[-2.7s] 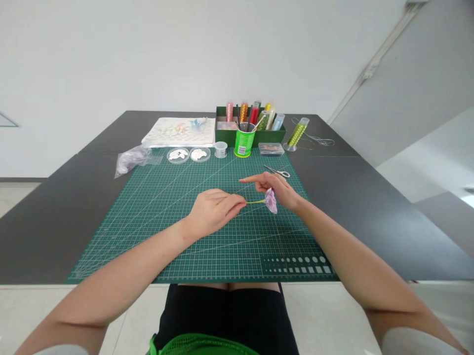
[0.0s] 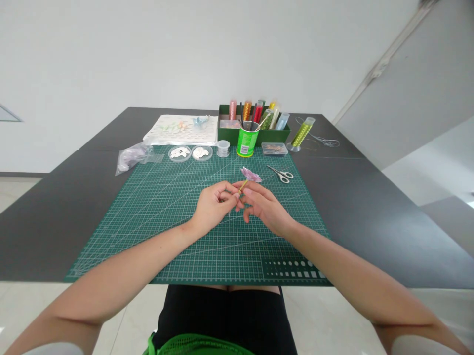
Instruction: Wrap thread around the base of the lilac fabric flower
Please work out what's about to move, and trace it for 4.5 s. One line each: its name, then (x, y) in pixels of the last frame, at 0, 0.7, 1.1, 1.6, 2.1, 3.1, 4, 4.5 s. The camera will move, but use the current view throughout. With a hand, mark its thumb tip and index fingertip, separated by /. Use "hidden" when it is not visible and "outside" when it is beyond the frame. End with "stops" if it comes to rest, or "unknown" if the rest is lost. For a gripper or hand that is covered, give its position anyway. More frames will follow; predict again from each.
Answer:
lilac fabric flower on wire stem: (250, 176) (259, 184) (256, 179) (245, 170) (246, 170) (260, 172) (279, 158) (266, 167)
left hand: (242, 195)/(238, 199) (239, 198)/(236, 203) (239, 196)/(237, 199) (230, 188)/(230, 191) (232, 190)/(232, 193) (243, 198)/(245, 196) (238, 198)/(247, 203) (244, 201)/(248, 213)
right hand: (241, 191)/(232, 188) (234, 197)/(230, 196) (235, 198)/(236, 194) (236, 200)/(239, 190) (268, 187)/(248, 202) (247, 186)/(248, 189) (263, 172)/(265, 176) (253, 181)/(255, 185)

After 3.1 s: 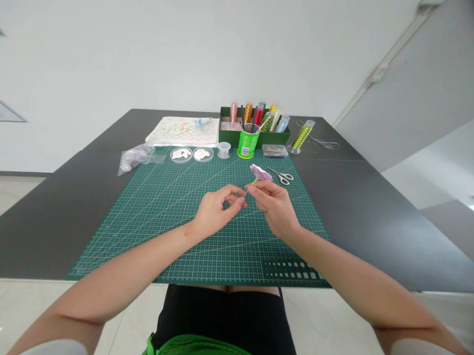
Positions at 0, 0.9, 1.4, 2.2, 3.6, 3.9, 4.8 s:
lilac fabric flower on wire stem: (260, 174) (278, 160) (266, 169) (256, 175) (247, 171) (258, 189) (269, 194)
left hand: (243, 199)/(245, 197) (238, 199)/(247, 204) (244, 202)/(248, 214) (248, 198)/(248, 202) (231, 187)/(230, 192) (235, 194)/(236, 197) (240, 202)/(241, 206)
right hand: (247, 187)/(248, 190) (262, 174)/(265, 177) (253, 182)/(255, 186) (246, 190)/(247, 195) (244, 199)/(242, 205) (255, 187)/(249, 188) (262, 172)/(241, 193)

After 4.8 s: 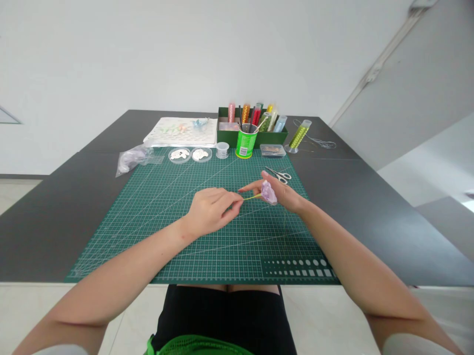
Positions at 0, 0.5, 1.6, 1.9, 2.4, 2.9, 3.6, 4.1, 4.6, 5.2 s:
lilac fabric flower on wire stem: (268, 193) (249, 171) (246, 170) (242, 166) (251, 183) (265, 208) (267, 199) (250, 170) (245, 174) (251, 193)
thin green thread: hidden (235, 194) (233, 193) (232, 195) (236, 199) (247, 189) (236, 191) (229, 193) hidden hidden
left hand: (239, 202)/(240, 205) (227, 184)/(228, 186) (223, 181)/(226, 180) (222, 178)/(224, 177) (229, 187)/(228, 188) (241, 203)/(241, 204) (238, 197)/(239, 203) (226, 182)/(227, 188) (231, 184)/(228, 191) (234, 195)/(228, 199)
right hand: (260, 171)/(240, 192) (248, 204)/(238, 207) (239, 203)/(237, 207) (238, 214)/(235, 215) (244, 215)/(237, 213) (260, 178)/(248, 179) (247, 188)/(239, 200) (238, 210)/(227, 207) (236, 206)/(228, 205) (266, 185)/(252, 182)

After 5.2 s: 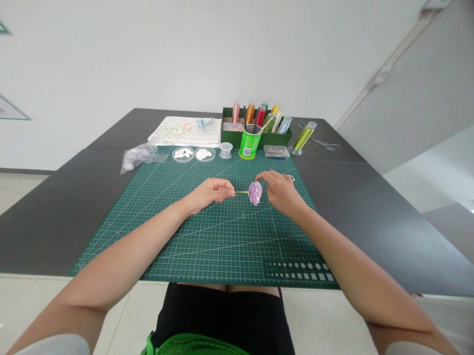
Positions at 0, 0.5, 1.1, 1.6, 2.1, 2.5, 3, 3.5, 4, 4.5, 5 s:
lilac fabric flower on wire stem: (254, 193) (250, 183) (251, 183) (251, 184) (251, 179) (262, 186) (228, 150) (251, 172) (259, 176) stops
thin green thread: hidden hidden hidden hidden (240, 215) (239, 200) (238, 183) hidden hidden hidden hidden
left hand: (237, 195)/(231, 198) (231, 186)/(227, 190) (228, 186)/(227, 190) (228, 186)/(227, 190) (228, 184)/(228, 188) (238, 191)/(235, 197) (214, 167)/(215, 172) (233, 183)/(231, 191) (243, 189)/(241, 197) (245, 192)/(241, 200) (245, 193)/(244, 198)
right hand: (269, 186)/(255, 183) (249, 194)/(245, 172) (249, 187)/(247, 175) (252, 188)/(248, 169) (270, 185)/(255, 179) (240, 199)/(232, 188) (245, 185)/(250, 199) (244, 187)/(234, 181) (247, 185)/(244, 185) (245, 186)/(247, 191) (245, 187)/(245, 190)

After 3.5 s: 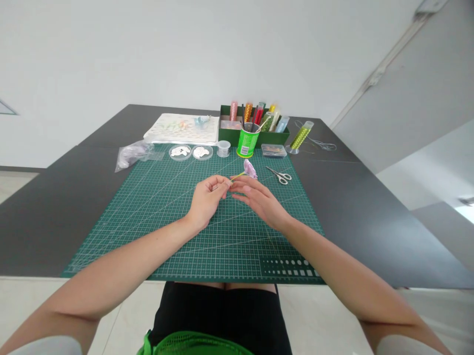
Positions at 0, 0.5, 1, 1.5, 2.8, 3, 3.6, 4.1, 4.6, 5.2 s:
lilac fabric flower on wire stem: (250, 171) (258, 175) (259, 173) (256, 172) (260, 201) (267, 211) (271, 203) (258, 197) (252, 190) (248, 185)
left hand: (232, 181)/(230, 190) (242, 188)/(239, 196) (244, 190)/(240, 198) (244, 191)/(243, 196) (238, 198)/(239, 201) (244, 206)/(244, 209) (241, 198)/(244, 199) (245, 198)/(242, 202) (237, 189)/(234, 193) (224, 182)/(225, 185)
right hand: (243, 186)/(233, 180) (246, 184)/(243, 184) (244, 185)/(245, 189) (244, 186)/(244, 189) (253, 185)/(246, 185) (255, 178)/(246, 176) (242, 197)/(236, 200) (237, 208)/(244, 212) unknown

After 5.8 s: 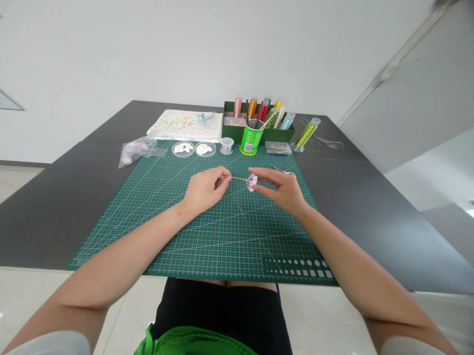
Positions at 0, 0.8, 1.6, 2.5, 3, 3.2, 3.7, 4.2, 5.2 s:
lilac fabric flower on wire stem: (252, 182) (254, 177) (249, 168) (259, 197) (279, 219) (283, 222) (282, 214) (265, 180) (258, 185)
thin green thread: hidden hidden (232, 189) (249, 186) (260, 187) (259, 190) (254, 188) (244, 181) (244, 191)
left hand: (228, 179)/(228, 182) (233, 177)/(231, 183) (229, 175)/(229, 181) (238, 190)/(238, 195) (254, 209)/(252, 212) (256, 211)/(254, 214) (252, 203)/(250, 207) (234, 181)/(233, 188) (236, 187)/(236, 191)
right hand: (252, 187)/(247, 170) (261, 178)/(250, 163) (238, 203)/(230, 202) (264, 180)/(250, 181) (270, 168)/(257, 168) (266, 168)/(255, 170) (261, 171)/(252, 173) (254, 181)/(247, 186) (255, 196)/(243, 198)

